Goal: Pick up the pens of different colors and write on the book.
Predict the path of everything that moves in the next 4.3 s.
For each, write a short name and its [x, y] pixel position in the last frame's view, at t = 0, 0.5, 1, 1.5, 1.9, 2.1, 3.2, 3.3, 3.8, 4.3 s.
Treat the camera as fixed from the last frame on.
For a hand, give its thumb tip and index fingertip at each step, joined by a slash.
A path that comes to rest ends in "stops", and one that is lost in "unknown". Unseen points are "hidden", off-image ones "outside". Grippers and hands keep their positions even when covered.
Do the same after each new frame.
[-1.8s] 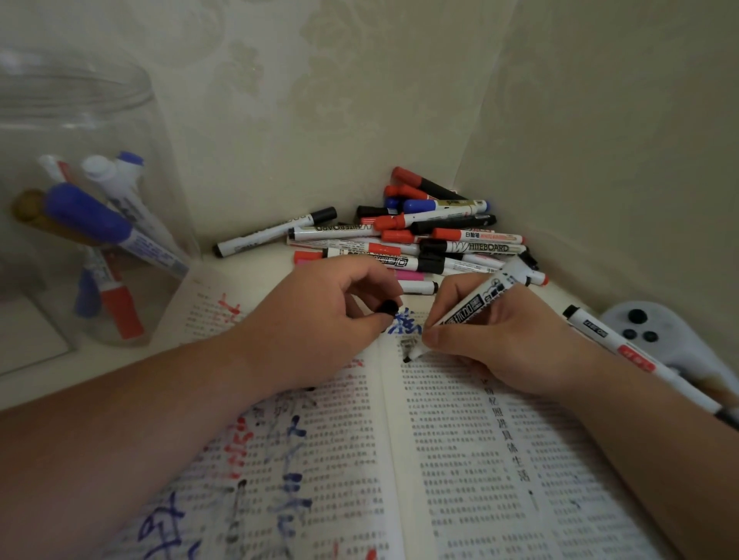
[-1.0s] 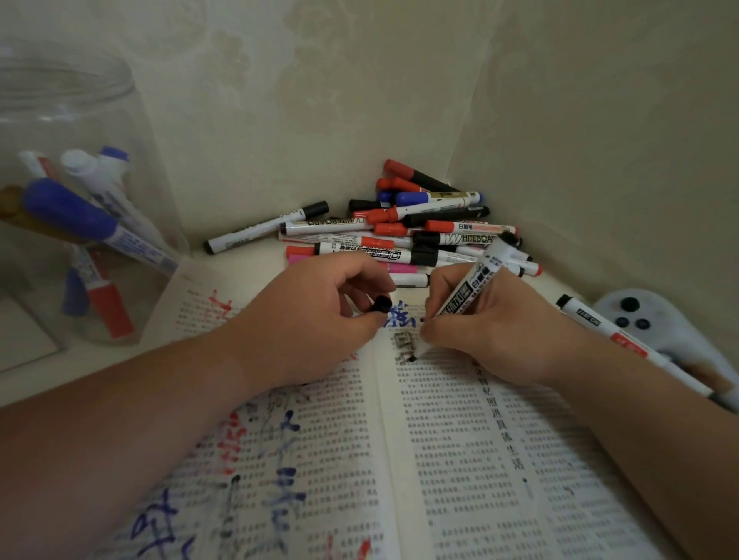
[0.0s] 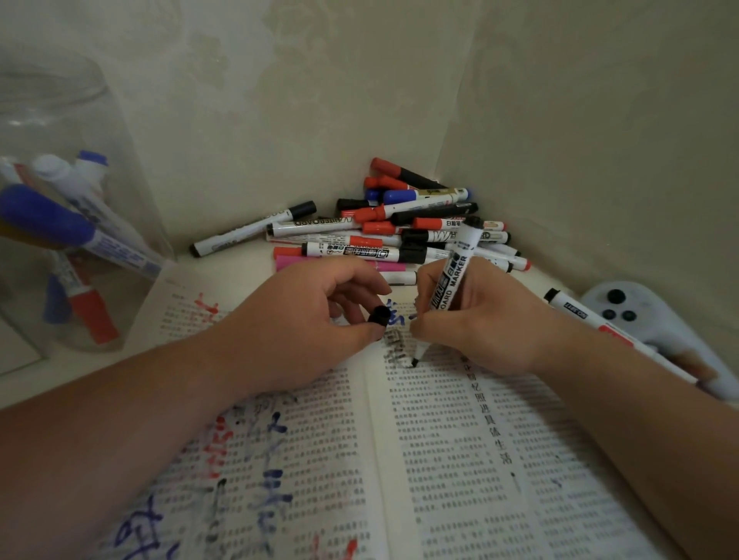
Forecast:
black whiteboard marker with bold label: [450, 283] [458, 276] [465, 270] [426, 292] [417, 298] [441, 261] [123, 188] stops
black marker cap: [380, 316] [397, 344] [397, 342] [398, 353] [394, 354] [386, 325] hidden hidden hidden hidden
white marker with black end: [397, 278] [397, 278] [397, 278] [397, 278] [397, 278] [397, 278] [364, 276] [367, 278] [433, 250] [463, 255]
black marker cap: hidden [280, 272] [280, 272] [280, 272] [280, 272] [280, 272] [333, 276] [335, 276] [372, 275] [395, 285]
left hand: [386, 332]/[393, 294] [406, 360]/[415, 290] [406, 354]/[418, 283] [403, 353]/[417, 305] [393, 341]/[417, 309] [309, 263]/[325, 245] [286, 270]/[303, 254] [287, 277]/[306, 253] [404, 268]/[426, 266] [424, 285]/[445, 295]
right hand: [407, 322]/[437, 325] [396, 307]/[417, 308] [399, 272]/[450, 166] [427, 242]/[416, 197] [415, 255]/[397, 186] [436, 217]/[447, 133] [386, 282]/[367, 279] [383, 292]/[368, 281] [406, 271]/[398, 258] [425, 273]/[430, 266]

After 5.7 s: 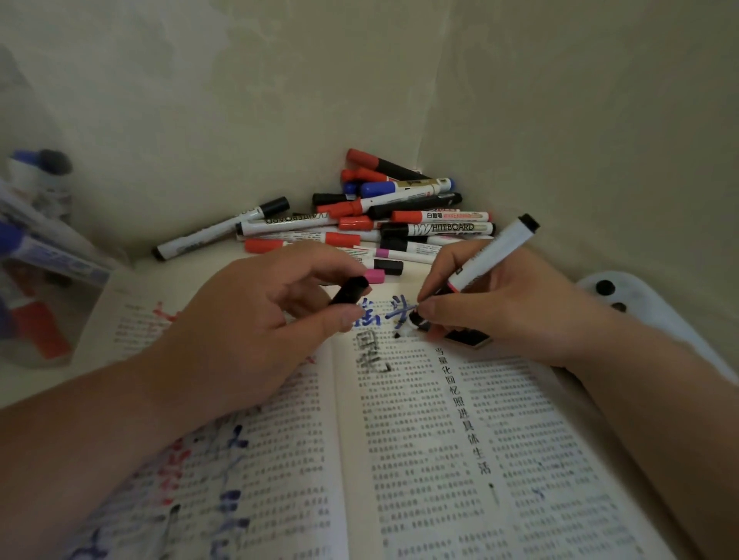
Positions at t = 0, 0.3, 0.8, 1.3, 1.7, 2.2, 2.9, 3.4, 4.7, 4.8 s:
white marker with black end: [476, 268] [469, 281] [477, 261] [475, 268] [480, 262] [482, 268] [506, 236] [436, 272] [518, 258] [532, 274]
black marker cap: [350, 292] [348, 299] [347, 300] [359, 303] [356, 319] [344, 281] [367, 320] [382, 359] hidden hidden
left hand: [367, 313]/[376, 274] [361, 301]/[373, 277] [358, 311]/[373, 288] [368, 306]/[366, 296] [359, 305]/[373, 307] [351, 289]/[352, 277] [386, 339]/[390, 319] [402, 375]/[389, 365] [392, 354]/[402, 333] [391, 354]/[398, 340]
right hand: [418, 305]/[423, 306] [413, 326]/[428, 323] [418, 298]/[431, 303] [416, 308]/[434, 311] [429, 297]/[442, 300] [433, 316]/[450, 317] [431, 280]/[435, 277] [387, 328]/[391, 328] [483, 270]/[464, 237] [498, 287]/[484, 270]

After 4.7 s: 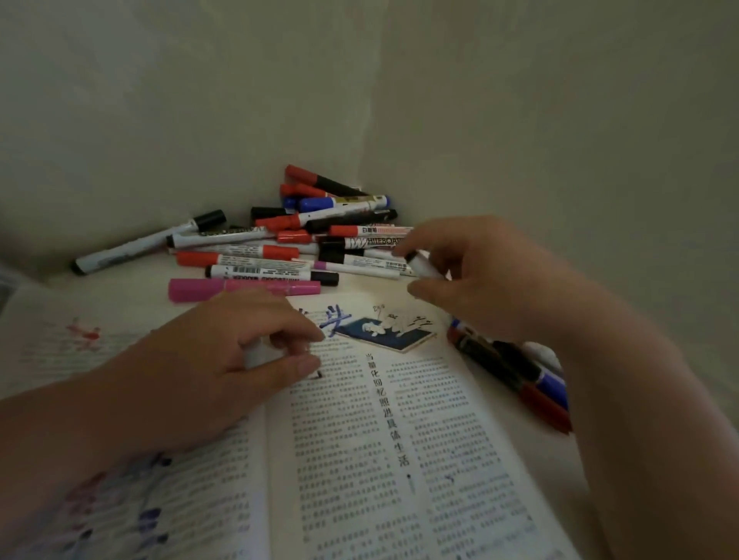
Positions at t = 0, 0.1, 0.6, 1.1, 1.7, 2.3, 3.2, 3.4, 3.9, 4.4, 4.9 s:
white marker with black end: [427, 269] [441, 283] [460, 302] hidden hidden hidden hidden hidden hidden hidden hidden
pink double-ended marker: [245, 288] [245, 288] [245, 288] [264, 288] [302, 271] [328, 273] [390, 283] [385, 288] [385, 284] [384, 290] [396, 277]
large pink marker cap: [194, 290] [194, 290] [194, 290] hidden hidden hidden [257, 313] [257, 314] [271, 318] [264, 335] [273, 332]
small pink marker cap: [303, 288] [303, 288] [303, 288] [298, 287] [345, 259] [375, 250] [424, 243] [420, 253] [420, 249] [415, 251] [422, 241]
left hand: [315, 359]/[329, 340] [315, 359]/[326, 347] [316, 354]/[323, 347] [251, 295]/[252, 254] [278, 283]/[300, 260] [310, 301]/[331, 284] [286, 317]/[297, 278] [292, 325]/[287, 301] [301, 317]/[315, 307] [304, 342]/[297, 336] [305, 335]/[306, 338]
right hand: [405, 280]/[387, 250] [419, 295]/[406, 280] [444, 319]/[420, 307] [320, 307]/[302, 272] [310, 279]/[312, 259] [315, 278]/[308, 268] [355, 322]/[353, 320] [338, 323]/[349, 321] [339, 316]/[350, 320] [342, 323]/[354, 327] [356, 306]/[367, 311]

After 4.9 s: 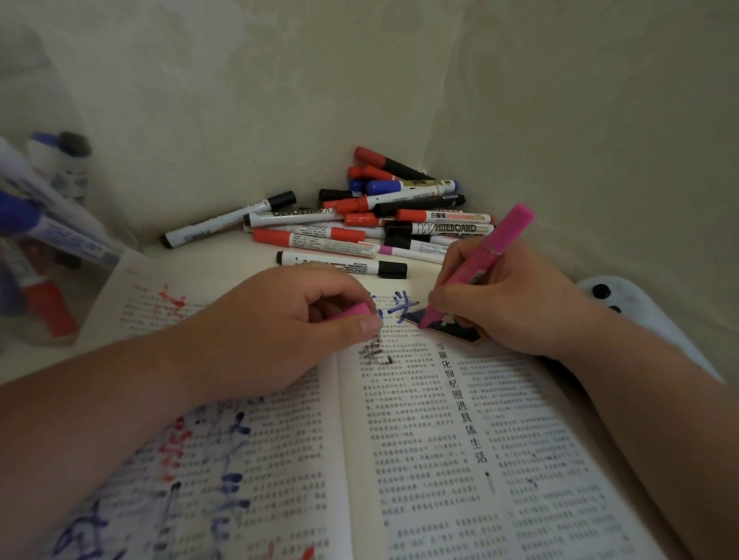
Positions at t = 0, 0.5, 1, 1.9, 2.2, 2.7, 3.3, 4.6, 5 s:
pink double-ended marker: [477, 264] [476, 271] [502, 229] [389, 291] [394, 270] [404, 272] [416, 240] [459, 280] [466, 267]
large pink marker cap: [353, 313] [358, 316] [373, 345] [369, 354] [372, 341] [456, 261] [468, 209] [486, 241] [493, 232]
small pink marker cap: [510, 227] [509, 233] [562, 178] [403, 248] [407, 218] hidden hidden hidden hidden
left hand: [382, 319]/[382, 322] [384, 332]/[392, 313] [395, 355]/[398, 336] [391, 367]/[383, 340] [378, 360]/[374, 300] [379, 285]/[385, 282] [390, 266]/[413, 252] [405, 385]/[384, 301] [369, 326]/[379, 301]
right hand: [429, 293]/[441, 299] [427, 304]/[438, 309] [445, 264]/[432, 273] [360, 307]/[359, 314] [355, 304]/[359, 317] [430, 311]/[409, 259] [407, 256]/[409, 251] [413, 315]/[423, 316] [420, 302]/[429, 306]

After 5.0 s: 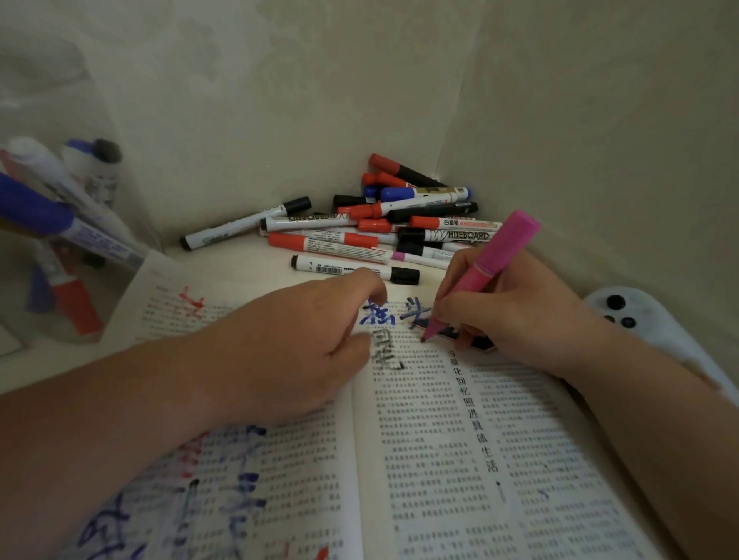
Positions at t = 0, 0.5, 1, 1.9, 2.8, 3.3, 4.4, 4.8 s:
pink double-ended marker: [479, 275] [476, 281] [484, 273] [456, 291] [427, 297] [411, 299] hidden hidden
large pink marker cap: [507, 241] [504, 246] [509, 238] [486, 249] [445, 256] [419, 266] hidden hidden
small pink marker cap: hidden [365, 305] [379, 327] [400, 373] [402, 359] [399, 357] hidden hidden
black whiteboard marker with barcode: [354, 269] [354, 269] [354, 269] [354, 269] [354, 269] [354, 269] [370, 269] [380, 274]
black marker cap: [404, 276] [404, 276] [404, 276] [404, 276] hidden hidden [408, 273] [423, 281]
left hand: [382, 331]/[392, 307] [386, 309]/[415, 274] [398, 338]/[421, 282] [421, 382]/[439, 251] [412, 372]/[436, 302] [420, 385]/[423, 299] [345, 266]/[350, 256] [348, 274]/[360, 270]
right hand: [432, 309]/[441, 313] [426, 317]/[438, 320] [440, 307]/[448, 310] [392, 338]/[411, 331] [410, 279]/[432, 210] [389, 289]/[394, 217] [428, 273]/[421, 251] [417, 276]/[392, 247]

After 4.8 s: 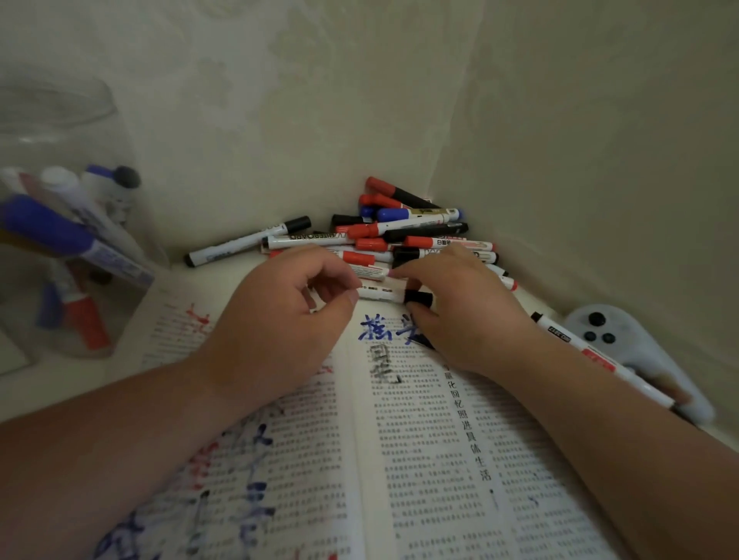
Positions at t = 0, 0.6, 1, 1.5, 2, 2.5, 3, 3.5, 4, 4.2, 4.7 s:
black whiteboard marker with barcode: [379, 292] [448, 278] [459, 291] [490, 287] [476, 299] [470, 306] [471, 300] [474, 300] [480, 296] [480, 299] [482, 302]
black marker cap: [418, 299] [377, 327] [369, 318] [359, 317] [350, 316] [342, 315] [352, 330] [353, 329] [364, 329] stops
left hand: [349, 292]/[361, 289] [411, 322]/[405, 304] [409, 314]/[423, 314] [363, 280]/[388, 287] [355, 308]/[382, 319] [372, 322]/[379, 315] [380, 350]/[385, 335] [387, 348]/[390, 329] [395, 345]/[368, 331] [398, 340]/[381, 335] [397, 341]/[384, 332]
right hand: [412, 293]/[389, 266] [404, 267]/[393, 305] [396, 300]/[404, 299] [462, 288]/[439, 294] [434, 332]/[427, 327] [420, 333]/[425, 337] [425, 327]/[429, 334] [423, 330]/[429, 337] [434, 322]/[440, 328] [433, 330]/[440, 335] [431, 332]/[441, 337]

